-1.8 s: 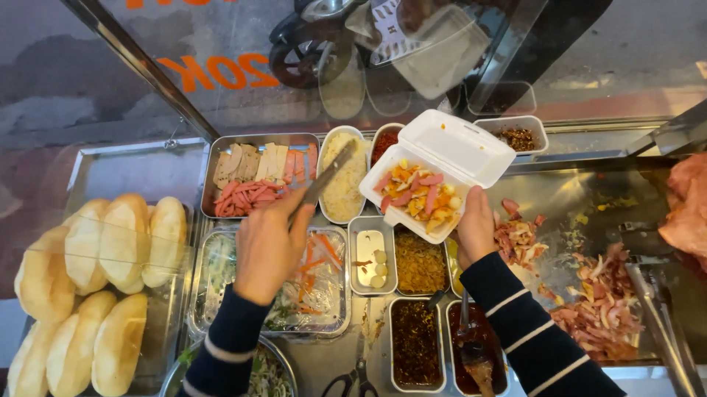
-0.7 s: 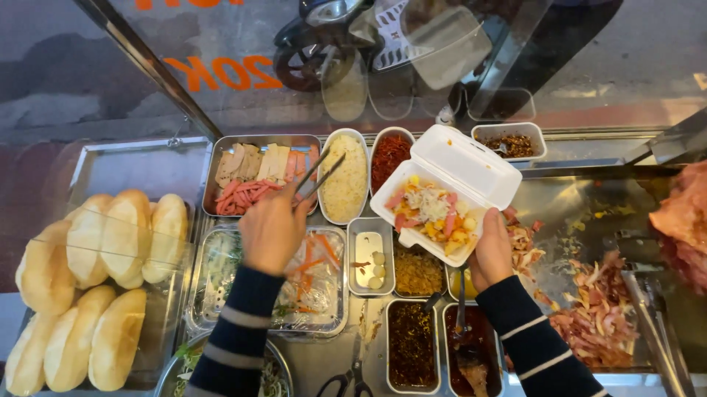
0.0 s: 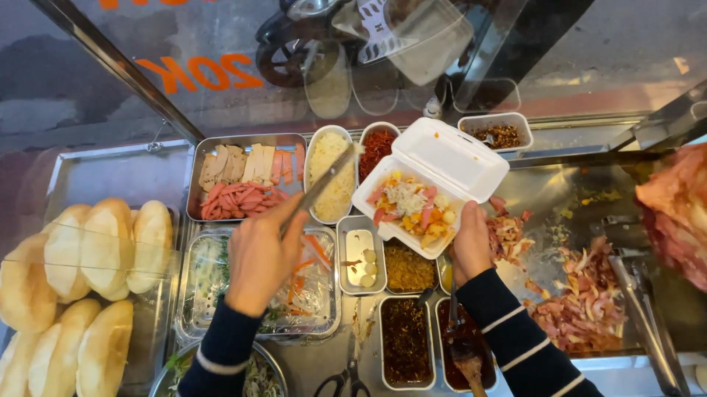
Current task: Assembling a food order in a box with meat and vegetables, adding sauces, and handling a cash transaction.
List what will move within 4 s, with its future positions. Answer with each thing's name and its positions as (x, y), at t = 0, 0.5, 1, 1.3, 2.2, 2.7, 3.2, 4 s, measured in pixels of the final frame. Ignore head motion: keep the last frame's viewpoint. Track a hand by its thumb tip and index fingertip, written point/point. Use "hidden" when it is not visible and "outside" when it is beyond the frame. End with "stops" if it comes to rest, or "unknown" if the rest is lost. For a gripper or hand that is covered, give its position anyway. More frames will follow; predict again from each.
white foam takeaway box: (429, 187) (454, 205) (479, 199) (491, 201) (493, 197) (476, 201) (483, 209) (533, 223)
metal serving tongs: (320, 185) (369, 232) (366, 225) (365, 185) (370, 190) (428, 231) (477, 255) (409, 196)
left hand: (306, 220)/(308, 201) (344, 253)/(345, 221) (341, 252)/(342, 221) (357, 210)/(344, 193) (362, 213)/(353, 197) (406, 257)/(398, 227) (449, 287)/(446, 252) (402, 229)/(392, 206)
right hand: (471, 195)/(472, 193) (508, 220)/(491, 208) (534, 223)/(520, 209) (543, 225)/(533, 215) (541, 218)/(535, 213) (528, 223)/(514, 211) (537, 234)/(517, 220) (584, 247)/(572, 236)

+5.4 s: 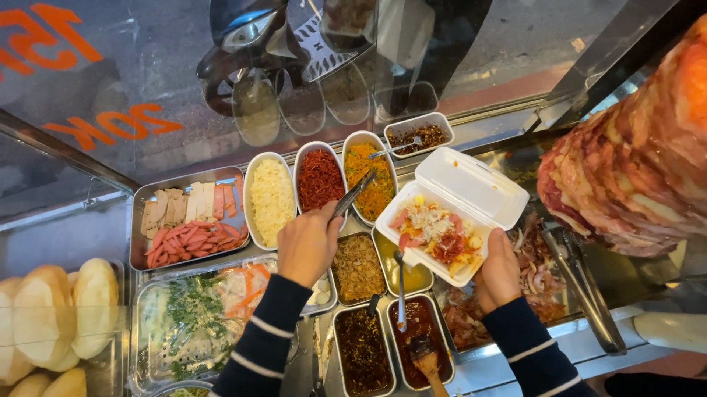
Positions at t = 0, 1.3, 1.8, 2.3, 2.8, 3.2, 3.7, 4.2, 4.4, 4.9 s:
white foam takeaway box: (450, 216) (433, 219) (461, 235) outside outside (619, 354) (563, 320) (613, 358) (610, 350) (556, 323)
metal serving tongs: (352, 195) (381, 278) (339, 230) (437, 273) (508, 301) (503, 302) (507, 346) (478, 296) (472, 298) (539, 335)
left hand: (341, 221)/(337, 205) (360, 310)/(357, 274) (333, 263)/(323, 239) (422, 294)/(411, 260) (487, 317)/(483, 302) (483, 323)/(482, 298) (487, 362)/(493, 321) (451, 315)/(434, 323) (443, 312)/(439, 312) (509, 363)/(515, 326)
right hand: (496, 223)/(491, 219) (484, 233)/(470, 222) (510, 245)/(495, 236) outside outside outside/(664, 379) (617, 370)/(598, 347) outside/(659, 393) outside/(650, 386) (620, 377)/(601, 354)

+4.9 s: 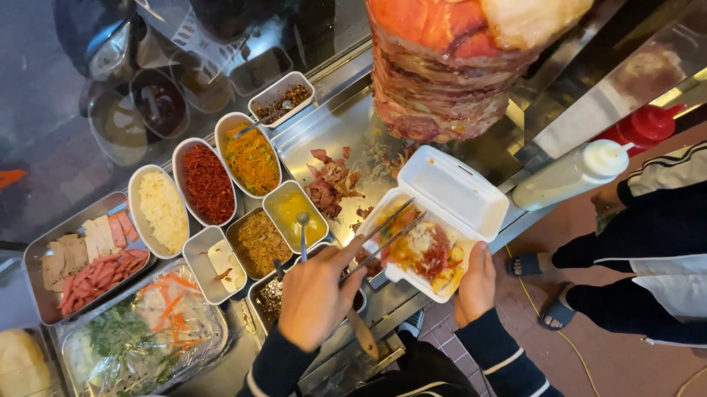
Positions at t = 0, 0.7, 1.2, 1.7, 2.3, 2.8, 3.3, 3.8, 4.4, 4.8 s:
white foam takeaway box: (432, 224) (503, 291) (597, 334) (702, 382) (633, 326) (547, 328) (494, 287) (523, 323) (498, 296) (526, 311)
metal serving tongs: (381, 237) (383, 225) (403, 242) stops
white sauce squeeze bottle: (574, 174) (574, 174) (574, 174) (579, 168) outside outside outside (578, 363) outside (549, 362)
left hand: (362, 269)/(364, 237) (394, 267)/(372, 231) (512, 226)/(519, 237) (530, 170)/(550, 163) outside/(618, 325) (519, 374)/(452, 341) (567, 377)/(498, 326) (565, 333)/(508, 291) outside (555, 345)/(498, 306)
right hand: (483, 247)/(474, 235) (572, 305)/(560, 302) unknown

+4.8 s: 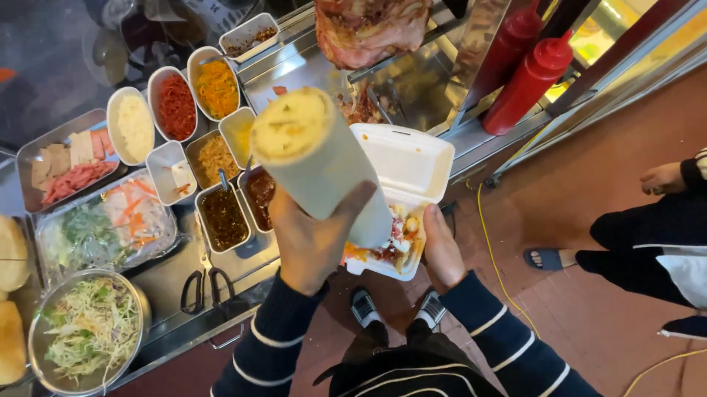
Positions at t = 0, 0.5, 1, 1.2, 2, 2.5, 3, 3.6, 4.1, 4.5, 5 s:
white foam takeaway box: (394, 201) (388, 206) (390, 197) (385, 201) (417, 215) (583, 258) (628, 260) (624, 272) (529, 230) (482, 241) (471, 242)
white sauce squeeze bottle: (323, 168) (234, 115) (293, 160) (263, 123) (293, 141) (497, 172) (481, 113) stops
red sauce squeeze bottle: (527, 87) (527, 87) (527, 87) (527, 87) (527, 87) (527, 87) (527, 87) (594, 165) (453, 170) (430, 153) (459, 170)
left hand: (366, 188)/(316, 146) (296, 130)/(227, 102) (343, 176)/(297, 138) (319, 150)/(269, 121) (327, 153)/(282, 129) (460, 155)/(480, 144) (465, 152)/(500, 145) (579, 124)/(587, 136) (521, 209)/(468, 156) (480, 194)/(440, 145) (510, 213)/(470, 157)
right hand: (421, 198)/(416, 188) (437, 203)/(433, 194) (428, 196)/(426, 187) (434, 198)/(431, 190) (475, 217)/(454, 208) (653, 283)/(624, 265) outside/(667, 272) (701, 296)/(659, 284) (589, 235)/(567, 232) (538, 229)/(519, 227) (520, 231)/(508, 226)

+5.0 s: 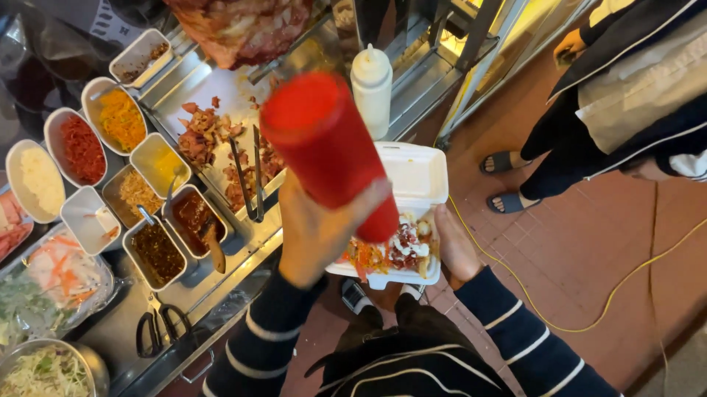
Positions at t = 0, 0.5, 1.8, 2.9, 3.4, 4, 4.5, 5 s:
white foam takeaway box: (395, 215) (420, 209) (572, 259) hidden hidden (611, 296) (494, 268) (301, 223)
red sauce squeeze bottle: (329, 154) (378, 156) (433, 57) hidden hidden hidden (426, 33) (426, 33)
left hand: (386, 187)/(343, 137) (437, 188)/(388, 138) (404, 64)/(423, 53) unknown
right hand: (433, 195)/(429, 190) (430, 199)/(423, 190) (652, 267)/(603, 277) unknown

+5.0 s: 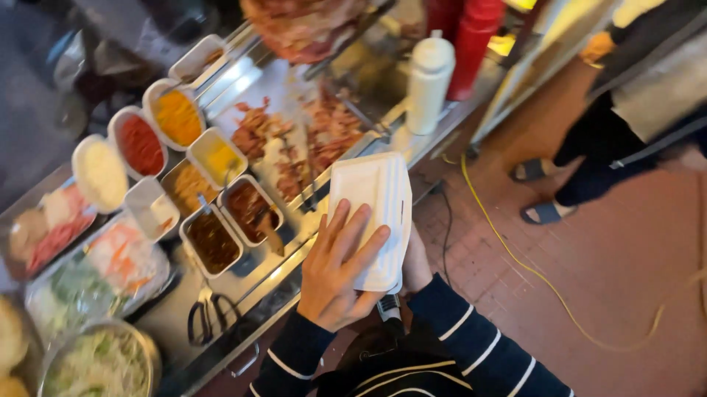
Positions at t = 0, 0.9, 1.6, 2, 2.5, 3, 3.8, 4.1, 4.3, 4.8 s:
white foam takeaway box: (370, 221) (344, 217) (335, 219) (338, 223) (338, 221) (337, 219) (338, 262) outside outside outside
stainless steel drawer: (234, 347) (234, 347) (234, 347) (234, 347) (234, 347) (234, 347) (234, 347) (234, 347) (236, 355) (269, 372)
left hand: (389, 276)/(388, 230) (389, 269)/(368, 219) (397, 268)/(357, 217) (379, 265)/(369, 227) (365, 258)/(358, 221) (357, 260)/(356, 222) (319, 300)/(272, 292) outside outside outside
right hand: (397, 224)/(364, 216) (359, 199)/(335, 215) (353, 205)/(327, 208) (359, 215)/(328, 201) (352, 220)/(341, 187) (353, 220)/(346, 186) (361, 238)/(326, 252) (293, 361)/(285, 369) (269, 393)/(254, 370) outside

